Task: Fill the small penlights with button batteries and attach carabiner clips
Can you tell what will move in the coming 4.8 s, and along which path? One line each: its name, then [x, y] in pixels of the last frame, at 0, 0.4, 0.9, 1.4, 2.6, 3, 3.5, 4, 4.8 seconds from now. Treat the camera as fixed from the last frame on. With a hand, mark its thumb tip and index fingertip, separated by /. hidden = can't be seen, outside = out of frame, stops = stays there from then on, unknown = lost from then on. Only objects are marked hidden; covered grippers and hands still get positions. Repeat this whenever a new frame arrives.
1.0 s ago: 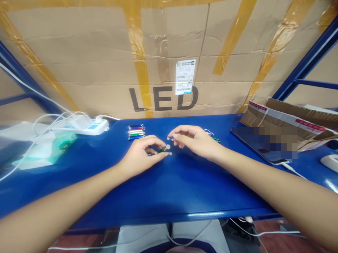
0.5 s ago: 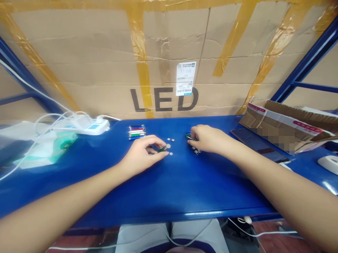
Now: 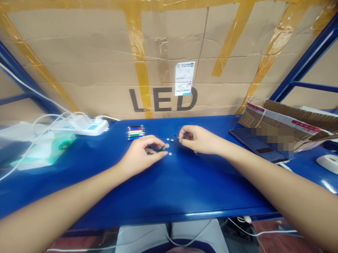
green penlight: [161, 149] [161, 148] [161, 147] [158, 140] [160, 142] [160, 142] [160, 146] [161, 147] [166, 150]
black carabiner clip: [179, 137] [176, 130] [178, 143] [182, 145] [183, 142] hidden hidden hidden hidden
silver penlight end cap: hidden hidden hidden hidden hidden [180, 143] [172, 142] [173, 139] [168, 142]
left hand: [168, 152]/[166, 148] [168, 152]/[165, 148] [168, 151]/[164, 147] [164, 144]/[159, 141] [166, 148]/[161, 144] [166, 148]/[161, 144] [167, 150]/[163, 145] [168, 152]/[165, 146] [172, 158]/[167, 151]
right hand: [181, 142]/[181, 141] [175, 138]/[175, 128] [174, 139]/[178, 142] [189, 139]/[187, 139] [181, 146]/[177, 142] [184, 143]/[178, 142] [173, 142]/[170, 136] [171, 139]/[172, 136] [169, 144]/[169, 143]

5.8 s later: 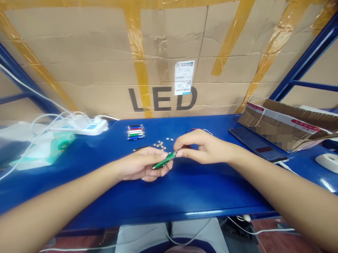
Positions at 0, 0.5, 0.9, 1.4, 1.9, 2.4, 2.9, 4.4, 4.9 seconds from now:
green penlight: [164, 161] [165, 161] [166, 151] [167, 149] [167, 157] [165, 149] [141, 136] hidden [135, 136]
black penlight: [138, 149] [138, 149] [138, 149] [138, 149] [138, 149] [138, 149] [138, 149] [142, 148] [157, 146]
silver penlight end cap: [175, 153] [174, 155] [172, 149] [172, 144] [172, 156] [171, 147] [149, 135] hidden hidden
left hand: [170, 154]/[169, 169] [171, 154]/[174, 167] [165, 155]/[173, 150] [171, 147]/[173, 157] [171, 157]/[174, 170] [165, 153]/[169, 149] [145, 136]/[146, 134] [146, 149]/[146, 147] [164, 150]/[167, 146]
right hand: [177, 156]/[176, 159] [174, 155]/[183, 161] [168, 144]/[177, 153] [170, 142]/[181, 151] [173, 156]/[182, 165] [166, 143]/[178, 155] [175, 144]/[175, 146] [173, 142]/[171, 142] [173, 142]/[172, 142]

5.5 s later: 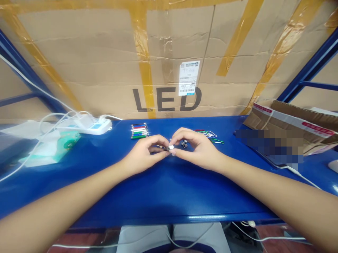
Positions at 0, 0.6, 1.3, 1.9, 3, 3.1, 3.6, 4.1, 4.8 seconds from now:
black penlight: [162, 148] [163, 148] [163, 148] [164, 148] [161, 136] [160, 136] [159, 135] [161, 138] [162, 138]
left hand: [171, 152]/[171, 148] [172, 154]/[172, 147] [172, 154]/[172, 149] [172, 154]/[173, 149] [167, 142]/[161, 136] [167, 140]/[161, 136] [166, 141]/[161, 136] [167, 143]/[162, 138] [167, 143]/[162, 138]
right hand: [172, 151]/[171, 147] [172, 150]/[170, 147] [174, 150]/[172, 147] [177, 150]/[174, 151] [169, 166]/[158, 147] [171, 169]/[159, 151] [174, 156]/[165, 150] [173, 152]/[170, 151] [186, 150]/[181, 149]

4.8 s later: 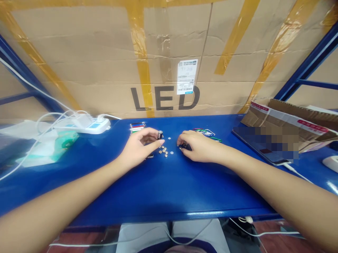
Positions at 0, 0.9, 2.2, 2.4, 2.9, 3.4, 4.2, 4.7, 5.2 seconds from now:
black penlight: [160, 136] [162, 138] [163, 146] stops
silver button battery: hidden [181, 147] [169, 144] [168, 146] [168, 146] hidden hidden hidden hidden
silver button battery: hidden hidden hidden hidden hidden hidden [169, 153] [172, 141] [171, 140]
left hand: [165, 142]/[160, 137] [167, 144]/[162, 139] [169, 150]/[168, 147] [168, 150]/[168, 147] [168, 150]/[169, 147] [168, 148]/[166, 143] [167, 149]/[166, 144] stops
right hand: [183, 149]/[179, 147] [183, 147]/[182, 149] [170, 145]/[169, 144] [170, 145]/[168, 146] [172, 140]/[172, 143] [172, 154]/[167, 153] [170, 156]/[170, 154] [171, 141]/[173, 145] [170, 141]/[171, 141]

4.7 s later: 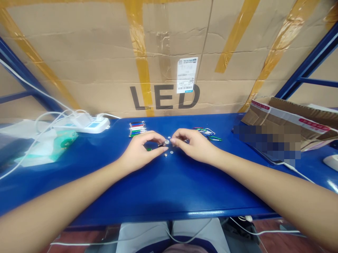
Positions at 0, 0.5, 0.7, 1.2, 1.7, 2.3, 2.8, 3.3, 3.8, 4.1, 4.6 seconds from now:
silver button battery: [172, 152] [172, 152] [172, 152] [172, 152] [172, 152] [172, 151] [172, 140] [169, 146] [170, 149] hidden hidden
right hand: [171, 140]/[172, 144] [169, 140]/[171, 140] [169, 142]/[170, 143] [176, 147]/[174, 149] [173, 152]/[171, 151] [175, 151]/[171, 153] [170, 141]/[173, 141] [168, 148]/[171, 143] [172, 135]/[172, 143] [177, 151]/[174, 149] [174, 145]/[174, 146]

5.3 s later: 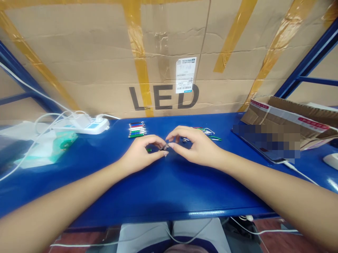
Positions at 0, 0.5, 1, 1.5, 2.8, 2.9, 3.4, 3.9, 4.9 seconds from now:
black penlight: [163, 148] [162, 146] [163, 146] [164, 146] [159, 152] [158, 152] [169, 163] [160, 153] [164, 165]
silver penlight end cap: hidden [183, 139] [170, 138] [169, 143] [169, 149] [168, 148] [171, 160] [170, 149] [173, 156]
left hand: [168, 152]/[167, 148] [168, 151]/[167, 147] [166, 150]/[166, 145] [168, 149]/[169, 147] [168, 153]/[168, 152] [168, 153]/[168, 151] [173, 168]/[170, 163] [170, 155]/[170, 153] [176, 159]/[174, 164]
right hand: [172, 144]/[168, 142] [187, 142]/[186, 144] [173, 141]/[170, 140] [174, 145]/[166, 142] [166, 145]/[176, 158] [165, 144]/[177, 152] [175, 161]/[179, 164] [166, 147]/[181, 154] [173, 152]/[183, 161]

